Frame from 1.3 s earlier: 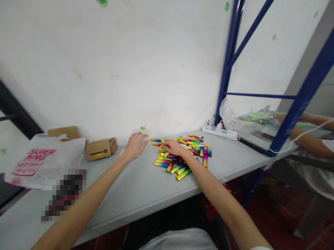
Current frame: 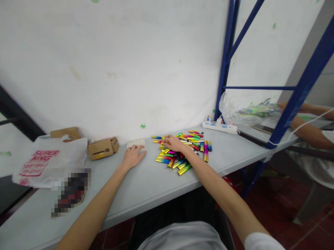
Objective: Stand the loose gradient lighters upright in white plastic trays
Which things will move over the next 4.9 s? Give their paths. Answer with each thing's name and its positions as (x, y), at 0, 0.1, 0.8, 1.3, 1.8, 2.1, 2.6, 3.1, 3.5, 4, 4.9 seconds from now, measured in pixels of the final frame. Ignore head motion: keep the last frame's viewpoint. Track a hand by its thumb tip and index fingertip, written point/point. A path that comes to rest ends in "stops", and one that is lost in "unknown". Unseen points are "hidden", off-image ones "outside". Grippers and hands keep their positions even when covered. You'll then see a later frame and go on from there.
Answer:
white plastic tray: (136, 144) (136, 145) (147, 146) (148, 145) (144, 153) (156, 151) (153, 152) (154, 151) (147, 154) (153, 154) (154, 154)
blue-gold gradient lighter: (157, 138) (157, 138) (157, 138) (160, 135) (165, 131) (163, 134) (161, 138) (160, 138) (158, 137) (162, 138) (149, 143)
left hand: (145, 151)/(143, 147) (145, 152)/(144, 148) (153, 154)/(153, 148) (152, 152)/(155, 146) (149, 156)/(150, 153) (156, 156)/(162, 147) (149, 159)/(146, 148) (148, 159)/(146, 149) (141, 162)/(138, 154) (149, 162)/(145, 154) (150, 163)/(146, 156)
right hand: (163, 144)/(163, 144) (163, 143)/(163, 144) (160, 139)/(160, 137) (157, 140)/(158, 138) (161, 131)/(161, 129) (162, 129)/(163, 127) (158, 133)/(156, 133) (156, 135)/(157, 136) (155, 137)/(156, 139) (156, 136)/(163, 144) (144, 141)/(150, 144)

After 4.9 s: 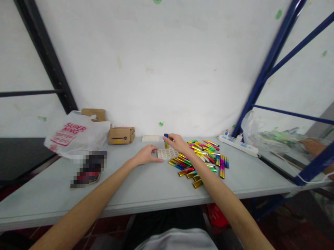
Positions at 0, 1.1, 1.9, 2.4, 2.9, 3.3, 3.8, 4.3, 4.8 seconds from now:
blue-gold gradient lighter: (166, 141) (159, 145) stops
green-gold gradient lighter: (198, 183) hidden (208, 184) (200, 171) (198, 144) (178, 133) (175, 139) (171, 140) (165, 144)
right hand: (163, 138)/(166, 143) (156, 148)/(160, 144) (212, 188)/(204, 179) (200, 175)/(198, 173) (197, 146)/(196, 140) (174, 129)/(175, 130) (169, 136)/(173, 144) (167, 138)/(169, 142) (161, 144)/(165, 147)

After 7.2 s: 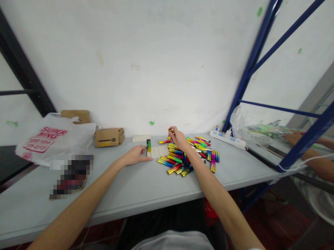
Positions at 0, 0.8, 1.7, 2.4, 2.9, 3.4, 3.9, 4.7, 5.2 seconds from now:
red-gold gradient lighter: (171, 133) (166, 138) (166, 138) (146, 149) stops
red-gold gradient lighter: (164, 142) (164, 142) (164, 142) hidden hidden (165, 144) (169, 136) (168, 140) (166, 140)
right hand: (169, 133)/(168, 130) (165, 135)/(167, 141) (163, 137)/(166, 143) (150, 148)/(154, 150) (152, 149)/(156, 150) (168, 144)/(165, 143) (167, 136)/(167, 135) (166, 132)/(167, 142) (165, 133)/(161, 141)

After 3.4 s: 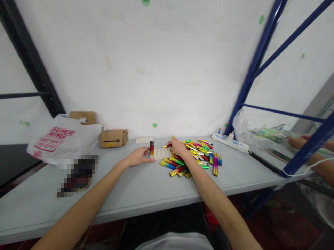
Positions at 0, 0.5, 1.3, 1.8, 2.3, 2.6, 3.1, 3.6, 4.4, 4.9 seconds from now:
red-gold gradient lighter: (168, 146) (172, 138) (171, 141) (169, 142) (157, 148) (153, 149) stops
right hand: (171, 146)/(168, 145) (170, 137)/(170, 137) (170, 134)/(170, 144) (168, 135)/(164, 142) (155, 146)/(158, 149) (152, 149)/(155, 151) (150, 152)/(157, 151) unknown

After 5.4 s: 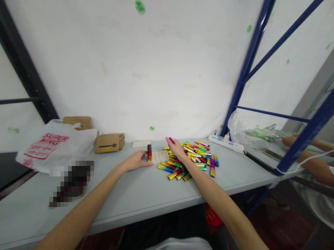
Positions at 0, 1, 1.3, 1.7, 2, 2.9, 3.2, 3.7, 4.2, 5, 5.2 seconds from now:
white plastic tray: (159, 156) (156, 159) (155, 161) (153, 162) (153, 161) (159, 157) (159, 156) (158, 157) (157, 159) stops
magenta-gold gradient lighter: (172, 141) (159, 153) (156, 155) (150, 158) stops
gold gradient lighter: hidden hidden hidden (169, 149) (169, 149) (167, 149) (167, 148) (167, 139) (167, 144) (166, 142) (159, 145)
right hand: (167, 138)/(169, 145) (156, 150)/(162, 156) (153, 158)/(157, 161) (149, 159)/(150, 159) (151, 160)/(153, 160) (169, 148)/(168, 148) (169, 148)/(168, 147) (167, 141)/(166, 140) (163, 140)/(163, 143) (162, 141)/(162, 147) (158, 145)/(158, 149)

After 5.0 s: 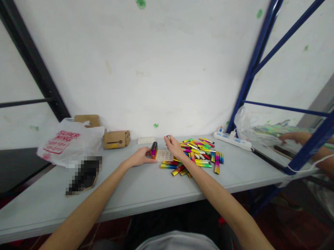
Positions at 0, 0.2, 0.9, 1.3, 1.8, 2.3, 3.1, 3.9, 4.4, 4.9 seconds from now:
gold gradient lighter: (169, 139) (163, 142) (160, 147) stops
magenta-gold gradient lighter: hidden hidden hidden hidden (183, 143) (183, 143) (179, 140) (175, 142) (167, 145) (163, 148)
right hand: (165, 138)/(166, 143) (161, 141)/(162, 145) (159, 149)/(161, 150) (170, 143)/(170, 144) (182, 146)/(180, 147) (184, 147)/(185, 148) (175, 134)/(174, 137) (171, 141)/(174, 146) (164, 144)/(166, 149) (162, 149)/(164, 150)

